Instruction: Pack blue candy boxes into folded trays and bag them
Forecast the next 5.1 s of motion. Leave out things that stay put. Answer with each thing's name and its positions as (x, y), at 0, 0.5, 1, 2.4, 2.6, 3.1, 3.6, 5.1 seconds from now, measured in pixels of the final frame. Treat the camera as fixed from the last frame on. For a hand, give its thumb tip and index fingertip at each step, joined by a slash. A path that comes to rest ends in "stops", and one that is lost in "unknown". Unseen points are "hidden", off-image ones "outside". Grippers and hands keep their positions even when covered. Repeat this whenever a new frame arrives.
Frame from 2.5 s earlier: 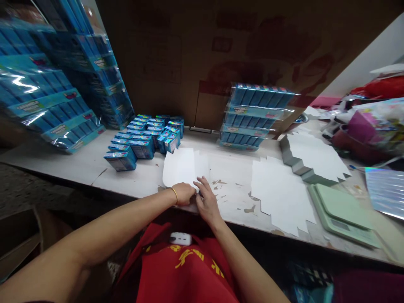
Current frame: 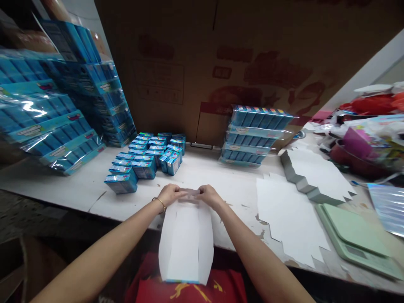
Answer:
folded cardboard tray: (187, 238) (187, 242) hidden (193, 208) (195, 209) (190, 212) (188, 209) (188, 209)
blue candy box: (175, 153) (175, 153) (175, 153) (175, 153) (175, 153) (175, 153) (175, 153) (198, 179)
left hand: (185, 193)/(179, 197) (182, 200)/(184, 198) (188, 227)/(192, 210) (185, 198)/(184, 195) (183, 195)/(185, 195) (179, 208)/(179, 198) (165, 179)/(157, 168) unknown
right hand: (195, 196)/(195, 195) (192, 204)/(189, 202) unknown

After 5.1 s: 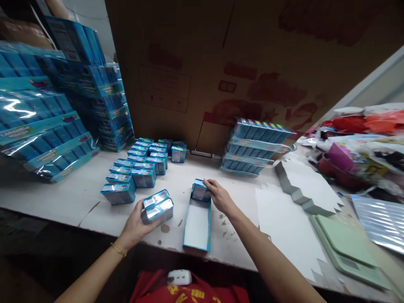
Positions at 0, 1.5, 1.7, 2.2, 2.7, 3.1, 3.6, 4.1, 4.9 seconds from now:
folded cardboard tray: (198, 223) (198, 223) (198, 223) (196, 227) (186, 217) stops
pair of blue candy boxes: (119, 189) (119, 189) (119, 189) (119, 189) (119, 189) (117, 186) (114, 186) (99, 200) (98, 200)
blue candy box: (121, 172) (121, 172) (121, 172) (121, 172) (121, 172) (121, 172) (121, 172) (121, 172) (104, 185)
right hand: (208, 192)/(204, 180) (208, 208)/(209, 194) (207, 206)/(213, 189) (192, 210)/(187, 182) (166, 205)/(167, 179) (123, 190)/(133, 182) (121, 187)/(133, 180) (118, 189)/(124, 180) (97, 181)/(99, 175)

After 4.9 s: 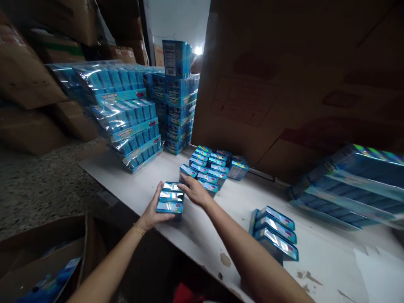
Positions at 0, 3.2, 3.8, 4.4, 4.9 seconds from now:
folded cardboard tray: (268, 248) (263, 263) (269, 285) stops
pair of blue candy boxes: (276, 240) (272, 243) (272, 253) stops
pair of blue candy boxes: (170, 203) (244, 260) outside stops
blue candy box: (173, 187) (252, 239) (264, 258) (282, 286) (282, 286)
clear plastic bag: hidden hidden (361, 294) (320, 285) outside
left hand: (174, 213)/(163, 182) (284, 230)/(267, 213) outside outside/(316, 280) outside

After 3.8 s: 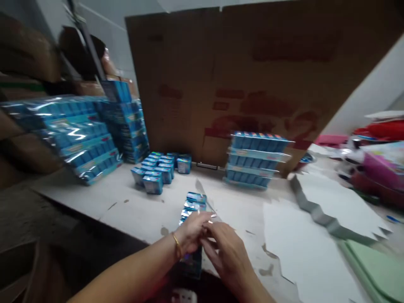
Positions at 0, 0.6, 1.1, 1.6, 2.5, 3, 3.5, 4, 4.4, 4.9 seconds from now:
pair of blue candy boxes: (191, 261) (191, 261) (191, 261) (191, 261) (191, 261) (191, 261) (191, 261) (182, 262) stops
blue candy box: (187, 220) (188, 230) (188, 230) (188, 230) (188, 230) (188, 230) (188, 230) (187, 236) stops
clear plastic bag: (205, 206) (183, 207) (174, 212) (195, 211) (189, 192) (194, 153) (196, 184) (194, 194) (195, 187) (195, 185)
left hand: (217, 214)/(217, 218) (181, 220)/(182, 205) (165, 213)/(167, 219) (177, 225)/(177, 215) unknown
right hand: (204, 238)/(201, 230) (189, 213)/(192, 222) (178, 205)/(180, 220) (174, 218)/(177, 222) (204, 188)/(212, 187) (210, 163)/(210, 163) (207, 197)/(204, 199) (208, 211)/(207, 203) (207, 198)/(204, 198) (207, 211)/(204, 209)

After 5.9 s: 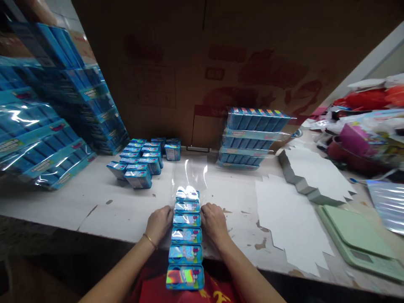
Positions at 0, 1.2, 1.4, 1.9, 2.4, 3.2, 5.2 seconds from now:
folded cardboard tray: (186, 238) (188, 235) (187, 235) (187, 228) (186, 227) (183, 247) (164, 209)
blue candy box: (187, 195) (189, 192) (189, 192) (191, 189) (192, 189) (184, 200) (183, 182)
pair of blue candy boxes: (187, 213) (189, 209) (188, 209) (189, 205) (190, 203) (183, 218) (173, 193)
pair of blue candy boxes: (186, 266) (187, 260) (186, 260) (183, 252) (183, 250) (182, 277) (147, 221)
blue candy box: (186, 236) (188, 230) (187, 231) (187, 225) (187, 222) (182, 243) (160, 205)
clear plastic bag: (189, 183) (191, 191) (190, 193) (190, 193) (191, 194) (185, 231) (168, 206)
left hand: (173, 208)/(171, 215) (172, 223)/(170, 213) (172, 221)/(171, 214) (171, 223)/(176, 218) (172, 225)/(170, 217) (160, 283)/(159, 294) (134, 219)/(136, 221)
right hand: (203, 208)/(203, 214) (207, 229)/(203, 220) (206, 228)/(202, 221) (206, 228)/(203, 224) (205, 235)/(205, 229) (213, 289)/(214, 295) (151, 279)/(154, 284)

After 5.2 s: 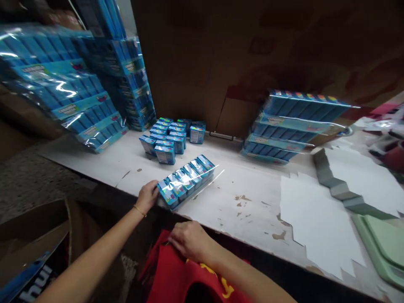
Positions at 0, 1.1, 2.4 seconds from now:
folded cardboard tray: (187, 183) (193, 189) (191, 184)
pair of blue candy boxes: (172, 190) (182, 199) (180, 191)
blue candy box: (184, 179) (192, 186) (190, 179)
clear plastic bag: (189, 182) (194, 189) (192, 182)
left hand: (159, 187)/(160, 189) (164, 197)/(165, 200) (172, 198)/(174, 204)
right hand: (176, 234)/(177, 239) (184, 221)/(172, 215) (215, 156)/(219, 160)

